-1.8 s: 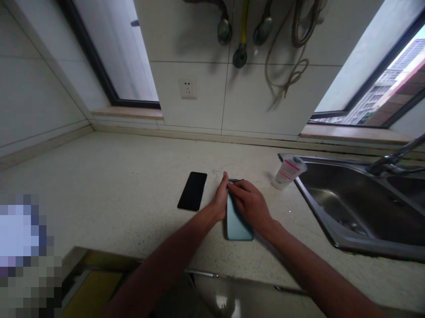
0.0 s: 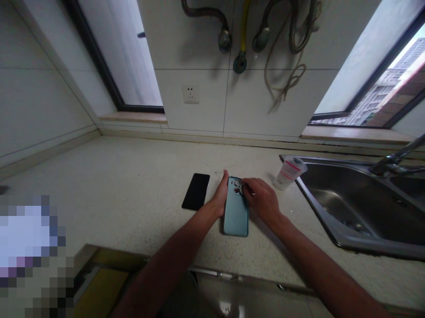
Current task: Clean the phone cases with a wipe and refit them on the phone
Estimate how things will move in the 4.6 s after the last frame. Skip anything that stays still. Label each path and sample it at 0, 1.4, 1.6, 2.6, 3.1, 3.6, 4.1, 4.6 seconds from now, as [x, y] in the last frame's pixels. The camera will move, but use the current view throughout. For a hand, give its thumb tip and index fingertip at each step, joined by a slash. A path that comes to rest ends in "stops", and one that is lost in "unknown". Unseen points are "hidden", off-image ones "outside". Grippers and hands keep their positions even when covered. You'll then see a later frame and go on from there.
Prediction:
light blue cartoon phone case: [236, 206] [230, 200] [231, 202] [225, 194] [234, 193] [232, 187] [236, 195] [237, 197]
small white wipe: [240, 187] [234, 192] [230, 188] hidden hidden [248, 189] [240, 183] [237, 188]
left hand: [227, 172]/[244, 184] [221, 167]/[240, 176] [222, 168]/[241, 176] [213, 165]/[231, 171] [233, 170]/[232, 175] [228, 181]/[238, 166] [234, 176]/[241, 175] [231, 172]/[246, 177]
right hand: [245, 187]/[239, 185] [236, 200]/[230, 199] [232, 205]/[224, 200] [224, 221]/[227, 222] [238, 190]/[239, 192] [247, 179]/[244, 185] [251, 181]/[249, 179] [242, 187]/[241, 185]

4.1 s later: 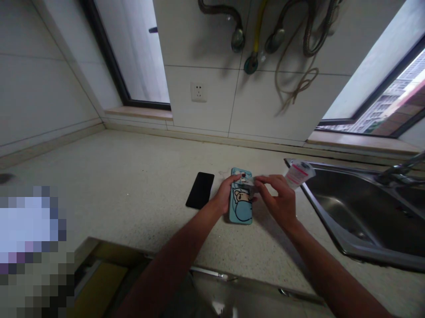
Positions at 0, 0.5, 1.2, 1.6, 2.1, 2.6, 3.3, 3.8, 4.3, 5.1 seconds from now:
light blue cartoon phone case: [241, 196] [242, 198] [243, 208] [241, 197] [231, 188] [229, 185] [244, 196] [244, 206] [240, 199] [237, 197]
small white wipe: [248, 184] [244, 189] [243, 177] [237, 186] [234, 198] [247, 189] [255, 174] [243, 174] [231, 200] [230, 211]
left hand: [241, 177]/[247, 177] [237, 172]/[252, 178] [234, 173]/[260, 181] [226, 170]/[252, 177] [216, 167]/[237, 167] [212, 168]/[233, 165] [232, 170]/[253, 173] [233, 174]/[259, 184] [226, 171]/[251, 181] [228, 171]/[249, 179]
right hand: [259, 183]/[257, 181] [249, 189]/[248, 186] [241, 200]/[239, 178] [238, 207]/[230, 200] [236, 218]/[235, 217] [248, 197]/[247, 196] [252, 184]/[252, 174] [246, 191]/[241, 180] [236, 215]/[231, 216] [234, 214]/[232, 211]

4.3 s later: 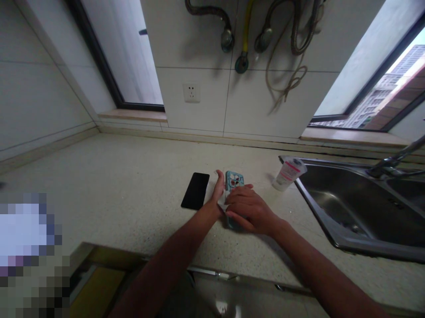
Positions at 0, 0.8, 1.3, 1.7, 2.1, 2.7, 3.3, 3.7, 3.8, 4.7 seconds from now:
light blue cartoon phone case: [234, 198] [232, 196] [234, 198] [234, 199] [228, 193] [226, 190] [223, 188] [228, 192] [228, 192] [236, 207]
small white wipe: [224, 200] [224, 210] [237, 184] [236, 183] [224, 200] [222, 221] [239, 196] [218, 212] [215, 217] [249, 183]
left hand: [221, 170]/[245, 180] [222, 170]/[243, 177] [223, 170]/[243, 172] [226, 171]/[246, 173] [216, 168]/[236, 170] [212, 166]/[234, 169] [208, 166]/[229, 166] [215, 167]/[235, 173] [216, 167]/[236, 174] [242, 174]/[242, 181]
right hand: [229, 214]/[225, 215] [228, 212]/[226, 210] [248, 182]/[245, 177] [236, 190]/[237, 174] [232, 202]/[225, 196] [229, 220]/[222, 216] [244, 196]/[238, 192] [224, 216]/[220, 207] [220, 220]/[217, 213] [249, 184]/[247, 177]

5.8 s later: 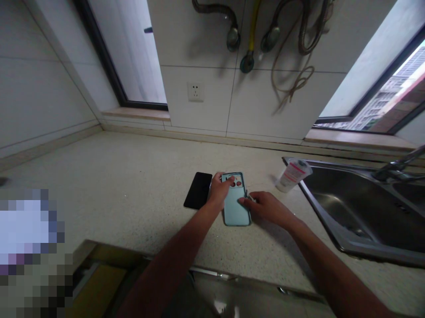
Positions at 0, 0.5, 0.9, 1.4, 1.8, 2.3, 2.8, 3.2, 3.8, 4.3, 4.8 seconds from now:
light blue cartoon phone case: [236, 199] [245, 205] [248, 213] stops
smartphone with black screen: [198, 190] [198, 190] [198, 190] [205, 186] [204, 192] [218, 189] [229, 189] [228, 192] [238, 199] [236, 199] [224, 186]
small white wipe: [250, 197] [256, 195] [257, 195] [259, 186] [256, 188] [249, 192] [248, 207] [257, 188] [246, 181] [228, 190] [232, 194]
left hand: [235, 177]/[228, 175] [247, 188]/[239, 177] [243, 190]/[243, 183] [212, 182]/[201, 173] [212, 182]/[200, 172] [226, 170]/[221, 178] [218, 166]/[232, 170] [214, 171]/[234, 174] [226, 172]/[248, 178] [223, 173]/[246, 180] [208, 170]/[228, 170]
right hand: [240, 199]/[251, 211] [249, 196]/[255, 203] [254, 197]/[256, 202] [251, 184]/[257, 195] [248, 186]/[253, 197] [240, 191]/[242, 201] [238, 193]/[239, 201] [254, 178]/[253, 183] [250, 185]/[245, 172] [227, 212]/[222, 190] [233, 214]/[221, 205]

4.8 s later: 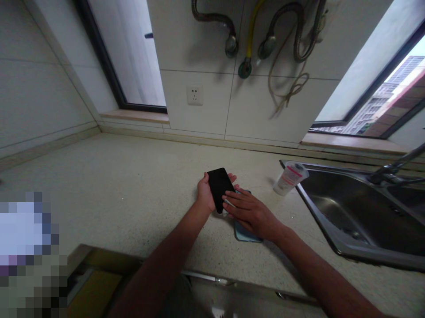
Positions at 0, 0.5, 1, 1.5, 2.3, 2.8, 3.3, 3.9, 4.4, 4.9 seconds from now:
smartphone with black screen: [222, 189] [223, 192] [237, 208] [241, 216] [229, 192] [228, 193] [228, 195] [229, 194] [235, 199] [238, 199]
small white wipe: [231, 197] [235, 201] [243, 191] hidden hidden hidden [229, 203] [235, 195] [237, 189] [244, 186]
left hand: [207, 173]/[227, 172] [211, 172]/[229, 173] [228, 176]/[250, 182] [224, 177]/[252, 186] [210, 172]/[229, 173] [212, 174]/[231, 171] [216, 174]/[236, 175] [211, 173]/[231, 173] [219, 173]/[240, 178] [225, 172]/[244, 176]
right hand: [232, 217]/[219, 208] [237, 202]/[231, 183] [243, 192]/[244, 172] [232, 200]/[225, 185] [226, 227]/[222, 227] [231, 213]/[225, 207] [229, 213]/[221, 195] [236, 194]/[241, 194] [241, 191]/[241, 184] [242, 188]/[243, 185]

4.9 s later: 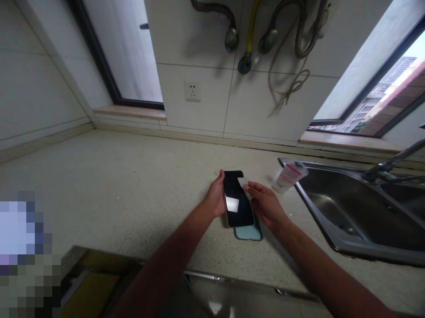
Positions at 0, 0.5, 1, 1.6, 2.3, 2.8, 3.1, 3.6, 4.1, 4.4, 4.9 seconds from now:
smartphone with black screen: [238, 198] [242, 191] [247, 193] [251, 191] [240, 192] [239, 190] [231, 182] [231, 182] [232, 186] [222, 181] [217, 182]
small white wipe: [244, 185] [251, 180] [258, 177] [252, 169] [241, 176] [231, 182] [223, 195] [229, 186] [240, 178] [232, 188] [220, 188]
left hand: [224, 170]/[244, 174] [254, 197]/[237, 175] [259, 212]/[241, 174] [255, 215]/[245, 174] [255, 200]/[237, 176] [228, 167]/[239, 175] [211, 163]/[226, 169] [213, 164]/[230, 166] [230, 172]/[235, 175] [225, 169]/[225, 175] [212, 170]/[228, 173]
right hand: [242, 187]/[243, 184] [250, 183]/[251, 180] [255, 177]/[256, 177] [258, 177]/[254, 170] [249, 186]/[240, 177] [238, 195]/[229, 184] [234, 210]/[220, 199] [243, 199]/[229, 189] [243, 189]/[237, 176] [236, 200]/[227, 184] [227, 210]/[221, 187]

